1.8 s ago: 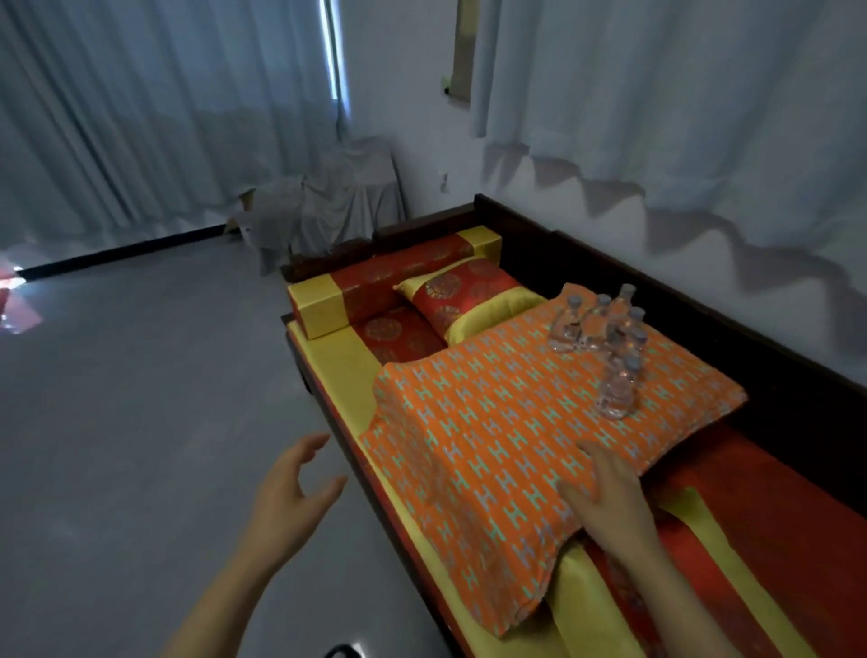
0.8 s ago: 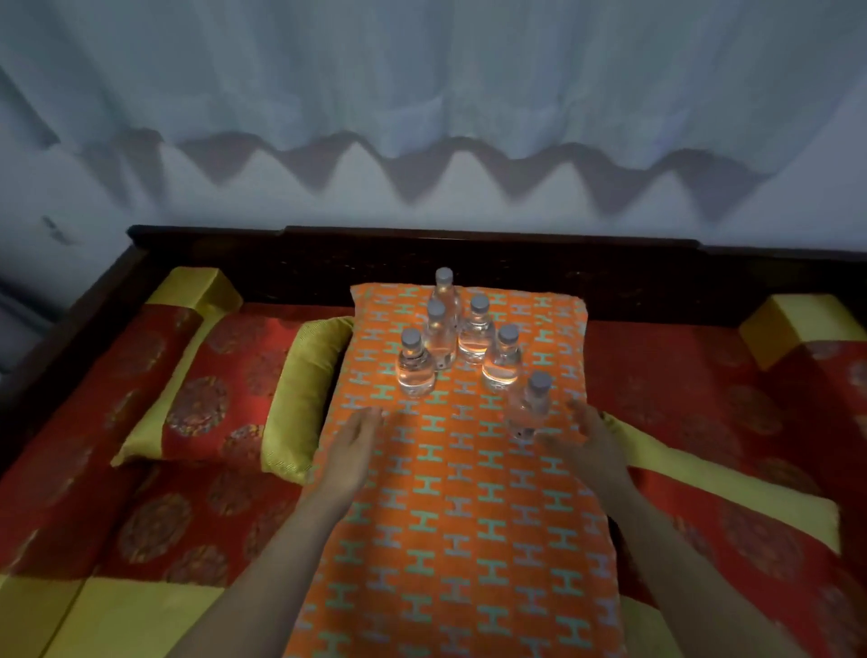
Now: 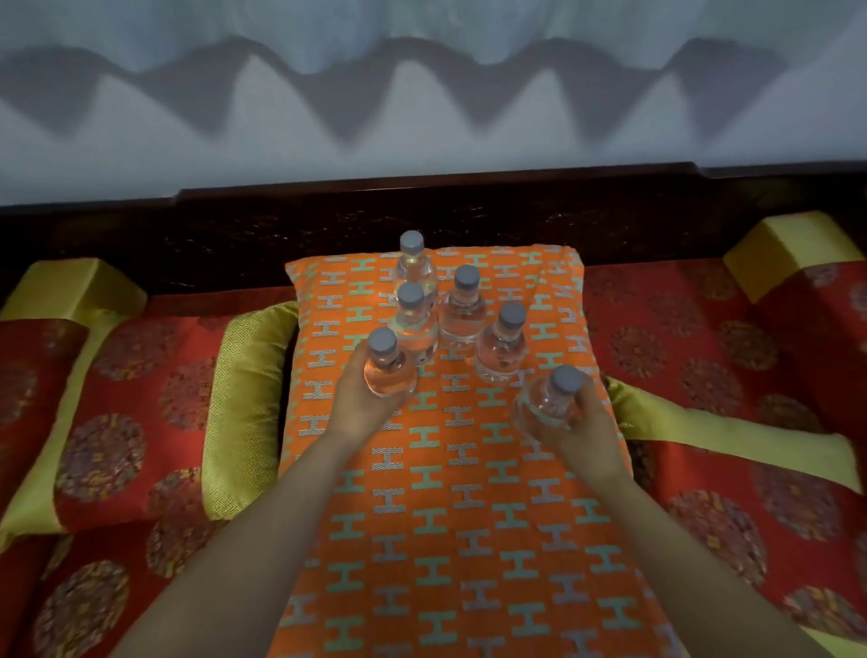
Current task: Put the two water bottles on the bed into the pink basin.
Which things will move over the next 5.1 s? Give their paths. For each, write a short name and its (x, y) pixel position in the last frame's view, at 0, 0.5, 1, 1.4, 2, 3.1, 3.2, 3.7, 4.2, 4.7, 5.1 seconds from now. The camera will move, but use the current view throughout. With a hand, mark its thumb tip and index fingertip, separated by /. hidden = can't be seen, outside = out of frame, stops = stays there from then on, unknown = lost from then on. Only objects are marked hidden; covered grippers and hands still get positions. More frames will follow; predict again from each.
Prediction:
clear water bottle with grey cap: (389, 364) (382, 387) (528, 482) outside hidden hidden hidden outside outside outside outside
clear water bottle with grey cap: (549, 402) (581, 408) outside hidden hidden hidden hidden outside outside outside outside
left hand: (422, 396)/(393, 342) (411, 418)/(386, 366) (588, 550)/(534, 411) outside unknown
right hand: (524, 420)/(548, 377) (555, 424)/(582, 395) outside unknown

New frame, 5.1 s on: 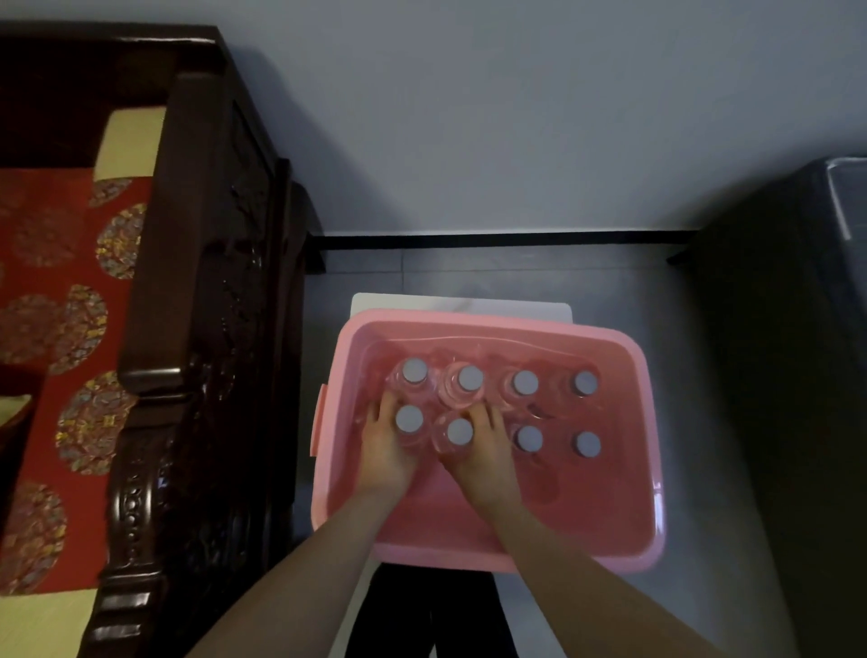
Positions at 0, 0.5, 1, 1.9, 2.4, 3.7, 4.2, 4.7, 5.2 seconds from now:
left hand: (425, 428)/(407, 399) (428, 439)/(411, 400) (420, 447)/(428, 415) outside unknown
right hand: (441, 449)/(455, 420) (445, 446)/(455, 417) (473, 454)/(459, 430) outside unknown

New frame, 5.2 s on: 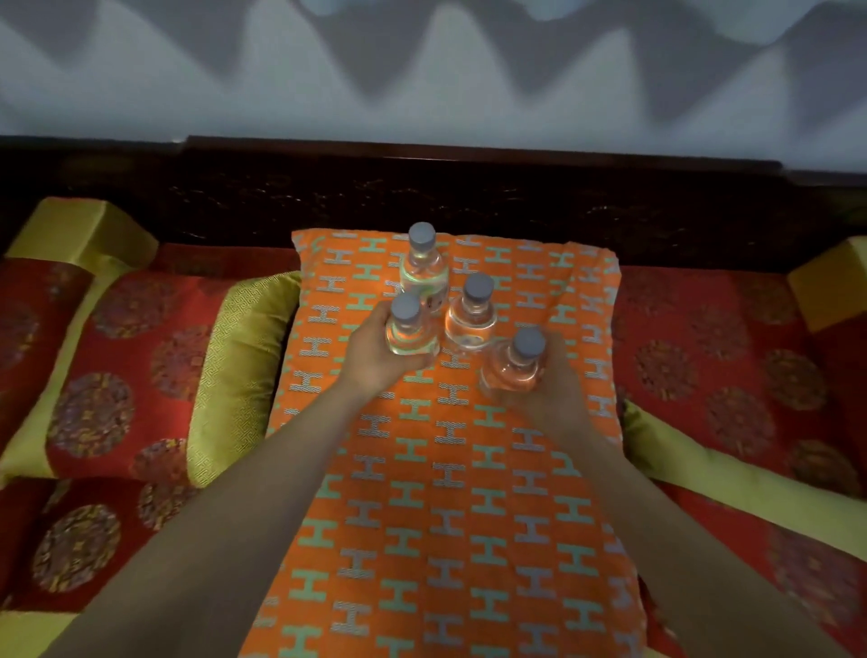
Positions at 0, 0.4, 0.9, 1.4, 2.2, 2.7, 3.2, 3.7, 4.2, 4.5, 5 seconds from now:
clear water bottle with grey cap: (410, 328) (375, 391) (456, 485) outside hidden hidden outside outside outside outside outside
clear water bottle with grey cap: (512, 365) (540, 388) outside hidden hidden hidden hidden outside outside outside outside
left hand: (436, 358)/(410, 309) (405, 419)/(378, 374) (524, 601)/(463, 461) unknown
right hand: (485, 384)/(521, 337) (513, 411)/(544, 369) outside unknown

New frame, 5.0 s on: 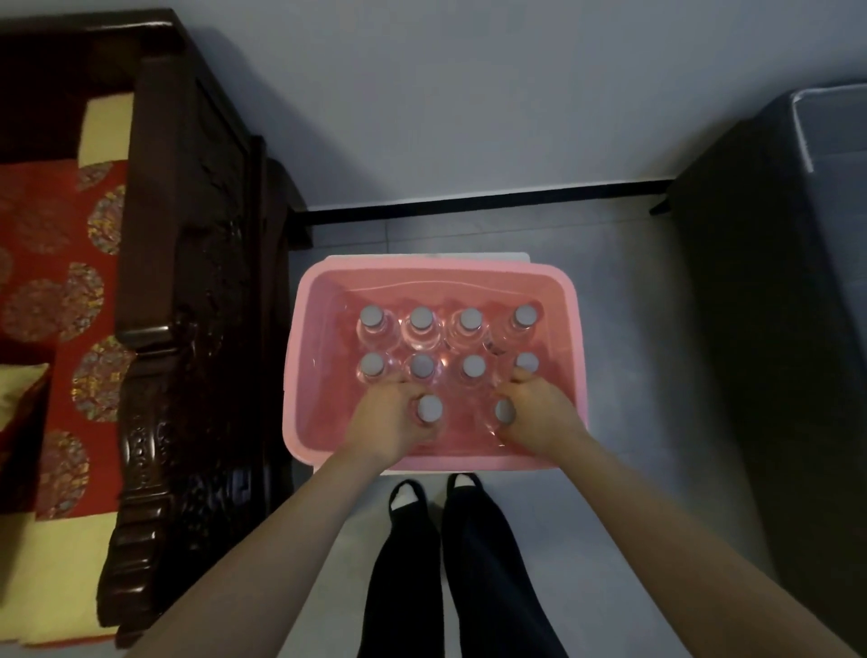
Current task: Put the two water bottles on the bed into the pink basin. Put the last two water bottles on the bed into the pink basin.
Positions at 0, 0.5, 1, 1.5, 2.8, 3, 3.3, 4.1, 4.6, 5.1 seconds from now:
clear water bottle with grey cap: (424, 414) (444, 411) stops
left hand: (438, 425)/(432, 408) (438, 417)/(450, 402) (454, 429)/(457, 406) (326, 87)/(298, 28) unknown
right hand: (501, 425)/(499, 403) (505, 416)/(505, 407) (515, 421)/(512, 413) (519, 115)/(537, 61) unknown

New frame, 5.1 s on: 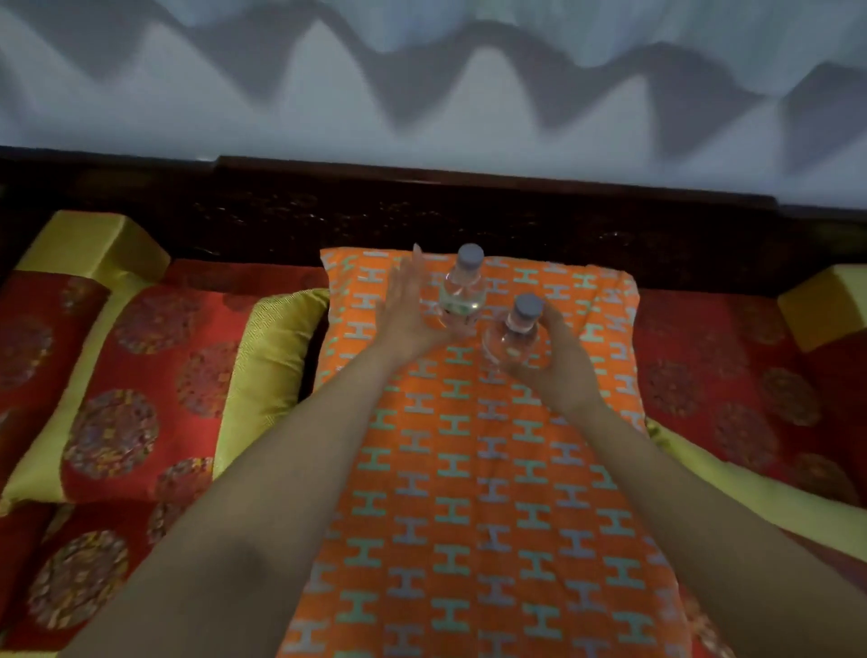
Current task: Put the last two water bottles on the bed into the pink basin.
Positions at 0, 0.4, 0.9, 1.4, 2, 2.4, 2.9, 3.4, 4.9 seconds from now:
clear water bottle with grey cap: (462, 286) (467, 297) (394, 330) (489, 508) hidden hidden hidden outside outside
clear water bottle with grey cap: (513, 334) (516, 342) (569, 352) (823, 478) hidden hidden hidden hidden outside
left hand: (475, 329)/(415, 249) (487, 313)/(475, 290) (427, 352)/(396, 303) (601, 652)/(523, 474) unknown
right hand: (499, 361)/(534, 304) (493, 349)/(519, 317) (552, 370)/(582, 327) outside unknown

